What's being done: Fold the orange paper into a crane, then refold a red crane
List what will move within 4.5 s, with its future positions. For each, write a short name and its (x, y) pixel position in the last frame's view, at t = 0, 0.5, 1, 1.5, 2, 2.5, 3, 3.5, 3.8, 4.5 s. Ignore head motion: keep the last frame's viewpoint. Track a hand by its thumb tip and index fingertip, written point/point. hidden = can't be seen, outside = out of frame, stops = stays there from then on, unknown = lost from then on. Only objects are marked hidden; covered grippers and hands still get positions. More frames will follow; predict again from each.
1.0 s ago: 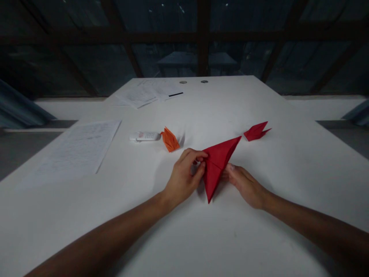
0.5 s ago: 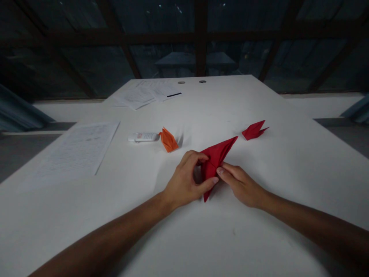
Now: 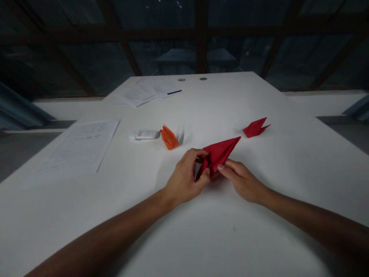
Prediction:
red origami paper: (215, 158) (217, 157) (212, 163) (212, 161) (210, 162) (211, 163) (214, 179) (210, 168) stops
left hand: (206, 171)/(208, 157) (208, 170)/(210, 159) (198, 165)/(201, 151) (197, 159)/(205, 150) (201, 155)/(202, 151) (204, 159)/(201, 148) (209, 163)/(209, 156) (204, 155)/(202, 146) (204, 158)/(206, 150) (203, 157)/(205, 151)
right hand: (217, 166)/(211, 172) (215, 167)/(213, 168) (226, 158)/(223, 152) (230, 157)/(220, 154) (223, 154)/(223, 149) (222, 155)/(219, 150) (218, 162)/(213, 160) (219, 160)/(216, 153) (220, 160)/(215, 154) (222, 158)/(221, 159)

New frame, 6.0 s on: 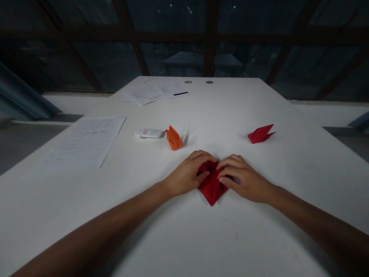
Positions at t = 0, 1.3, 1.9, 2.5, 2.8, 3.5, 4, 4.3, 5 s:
red origami paper: (212, 183) (217, 175) (213, 179) (211, 180) (211, 178) (215, 184) (215, 186) (214, 181) (210, 182)
left hand: (207, 173)/(218, 166) (208, 175)/(212, 174) (210, 172)/(209, 173) (207, 174)/(211, 166) (205, 173)/(212, 149) (205, 175)/(217, 166) (210, 182)/(211, 179) (211, 172)/(215, 161) (207, 171)/(212, 157)
right hand: (221, 180)/(218, 182) (212, 190)/(218, 180) (218, 181)/(217, 175) (216, 183)/(214, 180) (215, 185)/(213, 183) (216, 183)/(216, 174) (215, 186)/(216, 185) (219, 180)/(219, 179) (215, 187)/(211, 179)

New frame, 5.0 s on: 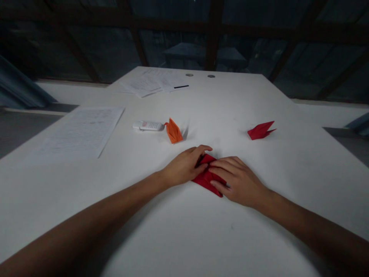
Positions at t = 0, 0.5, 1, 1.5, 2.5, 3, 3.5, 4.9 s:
red origami paper: (208, 175) (208, 176) (207, 175) (207, 175) (209, 178) (207, 177) (213, 175) (218, 172)
left hand: (206, 165)/(211, 151) (203, 166)/(212, 152) (204, 163)/(211, 151) (204, 164)/(211, 152) (202, 172)/(211, 165) (200, 167)/(207, 170) (207, 165)/(211, 160) (213, 187)/(205, 173)
right hand: (213, 181)/(209, 173) (214, 180)/(209, 172) (213, 180)/(207, 170) (213, 181)/(205, 170) (214, 181)/(209, 169) (214, 181)/(206, 170) (217, 177)/(213, 160) (225, 159)/(221, 153)

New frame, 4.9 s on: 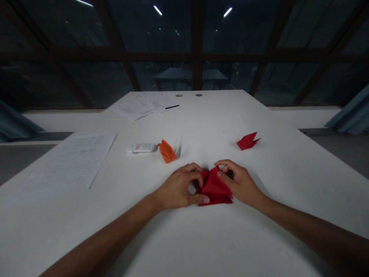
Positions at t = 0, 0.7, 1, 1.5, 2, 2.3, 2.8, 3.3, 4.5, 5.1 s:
red origami paper: (214, 187) (210, 191) (210, 190) (209, 191) (215, 194) (212, 186) (213, 196) (209, 196) (203, 191) (203, 192)
left hand: (210, 203)/(202, 190) (196, 194)/(202, 189) (198, 195)/(200, 191) (193, 184)/(195, 185) (207, 188)/(209, 171) (203, 176)/(206, 174) (208, 178)/(206, 182) (204, 170)/(200, 179) (195, 193)/(204, 159) (205, 181)/(199, 157)
right hand: (219, 173)/(214, 167) (221, 172)/(214, 170) (219, 176)/(213, 174) (221, 175)/(215, 168) (217, 177)/(214, 174) (218, 179)/(216, 167) (216, 179)/(215, 171) (216, 185)/(213, 185) (206, 218)/(207, 201) (212, 203)/(211, 204)

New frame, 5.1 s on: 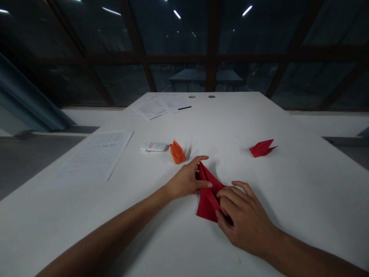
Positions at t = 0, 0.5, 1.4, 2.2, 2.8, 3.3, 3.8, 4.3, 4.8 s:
red origami paper: (210, 196) (209, 195) (216, 206) (218, 180) (221, 175) (217, 192) (220, 194) (217, 200) (215, 200)
left hand: (213, 186)/(208, 160) (207, 168)/(207, 160) (212, 183)/(212, 162) (207, 169)/(199, 154) (205, 175)/(198, 157) (205, 196)/(210, 192) (213, 201)/(221, 177) (206, 202)/(225, 183) (204, 202)/(219, 198)
right hand: (219, 210)/(218, 210) (217, 214)/(210, 209) (225, 192)/(222, 184) (230, 176)/(234, 165) (235, 179)/(231, 178) (223, 204)/(222, 194) (228, 183)/(226, 173) (227, 185)/(222, 176) (233, 187)/(222, 189)

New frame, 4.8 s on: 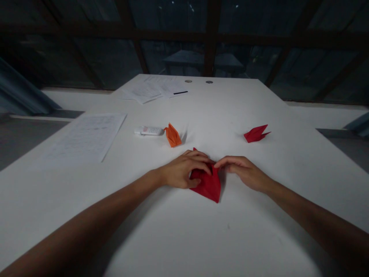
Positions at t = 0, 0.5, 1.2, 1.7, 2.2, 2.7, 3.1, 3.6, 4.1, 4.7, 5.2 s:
red origami paper: (208, 179) (207, 181) (202, 181) (202, 185) (197, 185) (202, 189) (199, 190) (196, 190) (195, 190) (205, 184) (209, 184)
left hand: (197, 182)/(212, 178) (196, 184)/(214, 181) (194, 178)/(203, 180) (205, 184)/(214, 170) (204, 183)/(210, 174) (204, 182)/(215, 173) (202, 180)/(212, 174) (198, 179)/(211, 177) (208, 180)/(212, 176) (193, 174)/(206, 183) (202, 184)/(207, 184)
right hand: (225, 168)/(215, 169) (223, 180)/(215, 183) (224, 178)/(211, 180) (230, 173)/(214, 172) (217, 180)/(209, 184) (217, 186)/(213, 188) (211, 179)/(213, 180) (202, 210)/(200, 202) (197, 226)/(195, 202) (207, 204)/(210, 201) (209, 199)/(211, 194)

